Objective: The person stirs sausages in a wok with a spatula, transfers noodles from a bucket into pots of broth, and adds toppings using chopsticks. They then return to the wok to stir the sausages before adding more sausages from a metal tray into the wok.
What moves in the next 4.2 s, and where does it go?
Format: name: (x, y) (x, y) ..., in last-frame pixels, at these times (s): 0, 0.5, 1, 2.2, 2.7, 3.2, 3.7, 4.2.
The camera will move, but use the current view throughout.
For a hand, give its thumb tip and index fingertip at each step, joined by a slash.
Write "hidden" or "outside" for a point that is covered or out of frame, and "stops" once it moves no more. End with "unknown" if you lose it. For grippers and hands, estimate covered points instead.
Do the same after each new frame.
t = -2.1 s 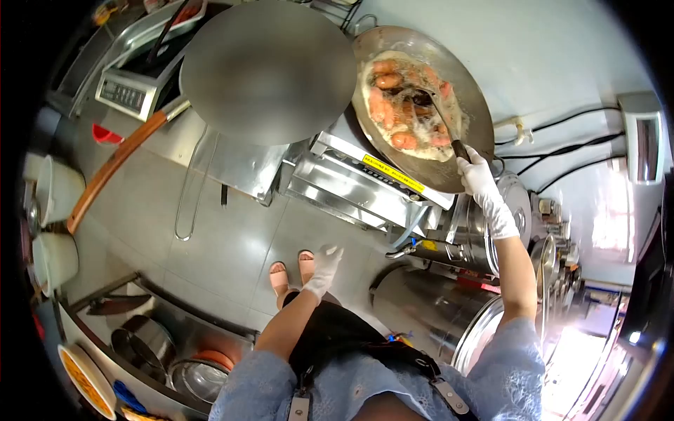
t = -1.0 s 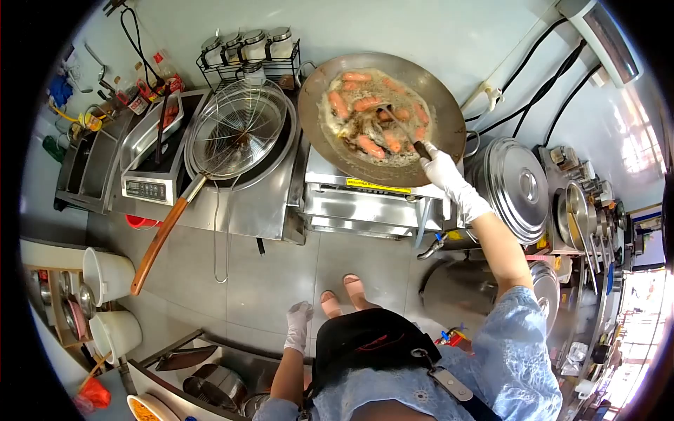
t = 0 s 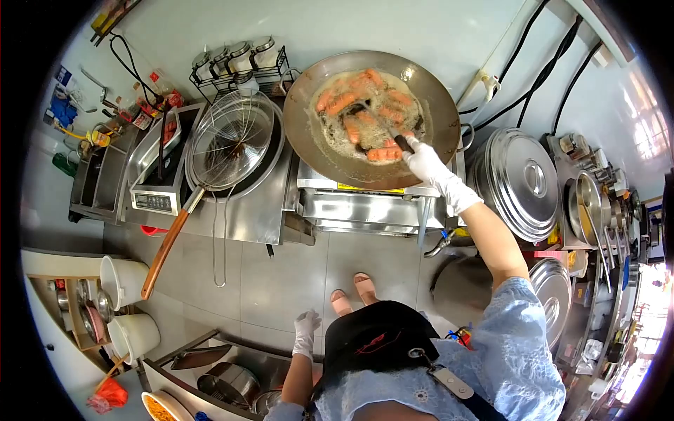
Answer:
metal spatula with dark handle: (385, 127) (446, 153) (384, 183) (397, 172) (438, 242) hidden hidden hidden
left hand: (312, 309)/(313, 310) (319, 309)/(320, 311) (284, 315)/(287, 316) (292, 312)/(292, 313) (326, 313)/(321, 312) (462, 397)/(458, 393) outside (520, 371)/(513, 368)
right hand: (407, 154)/(408, 139) (469, 190)/(472, 170) (424, 217)/(424, 196) (401, 210)/(415, 191) (456, 350)/(464, 330) outside outside outside

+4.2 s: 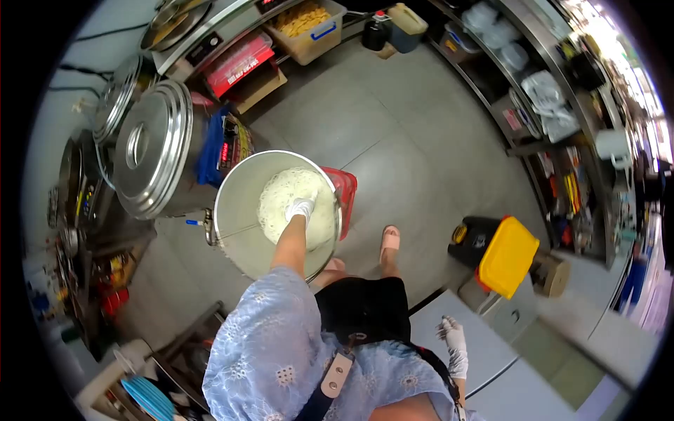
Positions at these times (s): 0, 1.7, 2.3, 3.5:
large bunch of white noodles: (300, 200) (74, 304) (219, 225) (127, 274)
right hand: (444, 321)/(442, 317) (228, 240)/(216, 236) (193, 223)/(203, 213) (212, 264)/(168, 216)

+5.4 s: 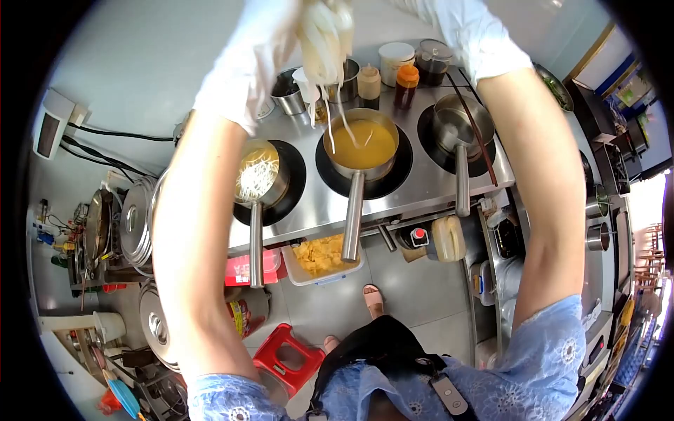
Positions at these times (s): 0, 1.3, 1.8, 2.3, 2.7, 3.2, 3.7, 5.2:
small bunch of white noodles: hidden hidden hidden (246, 409) outside outside outside hidden

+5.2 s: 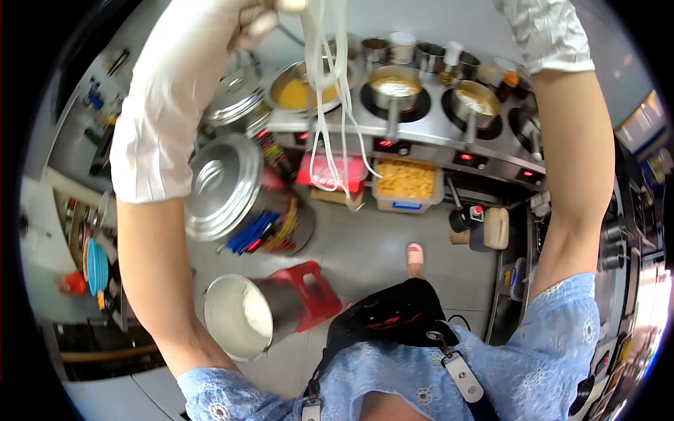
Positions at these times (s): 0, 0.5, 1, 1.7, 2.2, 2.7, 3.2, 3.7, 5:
small bunch of white noodles: hidden (512, 24) (505, 57) (507, 39) (488, 29) (428, 30) hidden hidden hidden
long brown wooden chopsticks: hidden (543, 120) (543, 120) (543, 120) (543, 120) (543, 120) (543, 120) (543, 120) (554, 103)

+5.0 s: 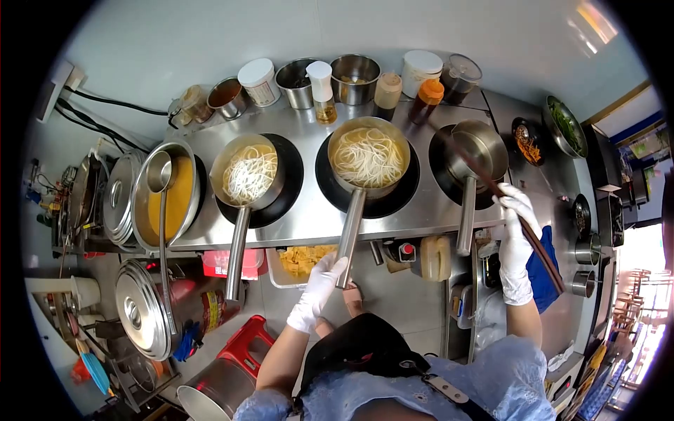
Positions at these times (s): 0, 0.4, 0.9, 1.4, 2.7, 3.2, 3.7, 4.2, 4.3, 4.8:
long brown wooden chopsticks: (503, 200) (446, 153) (406, 128) (272, 130) (430, 161) (275, 175) (342, 172) (467, 74) (422, 58) (448, 49)
steel saucepan with long handle: (247, 174) (247, 174) (247, 174) (243, 175) (222, 187) (243, 179) (247, 173) stops
left hand: (343, 260)/(343, 255) (348, 259)/(350, 252) (348, 260)/(343, 249) (239, 274)/(222, 263) (199, 286)/(186, 276) (234, 280)/(218, 274) (234, 281)/(217, 273) (256, 270)/(245, 255) (266, 262)/(255, 247) (276, 244)/(267, 231)
right hand: (504, 204)/(500, 196) (434, 154)/(431, 154) (392, 131)/(391, 129) (250, 150)/(254, 148) (453, 167)/(448, 153) (259, 182)/(261, 179) (340, 164)/(334, 161) (452, 66)/(451, 62) (411, 53)/(415, 51) (426, 45)/(426, 44)

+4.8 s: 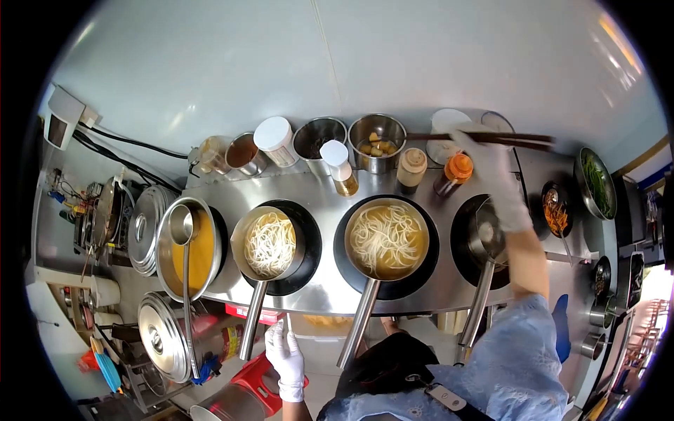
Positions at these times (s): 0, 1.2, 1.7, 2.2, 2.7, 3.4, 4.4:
long brown wooden chopsticks: (479, 138) (351, 215) (440, 193) (336, 116) (343, 120) (288, 234) (351, 110)
left hand: (289, 333)/(282, 324) (281, 344)/(271, 335) (278, 359)/(271, 351) (267, 359)/(258, 351) (268, 348)/(260, 339) (267, 360)/(257, 352) (264, 335)/(256, 327)
right hand: (454, 134)/(454, 130) (349, 211)/(346, 204) (457, 195)/(448, 180) (322, 119)/(329, 120) (328, 122)/(330, 122) (281, 232)/(280, 233) (337, 111)/(338, 114)

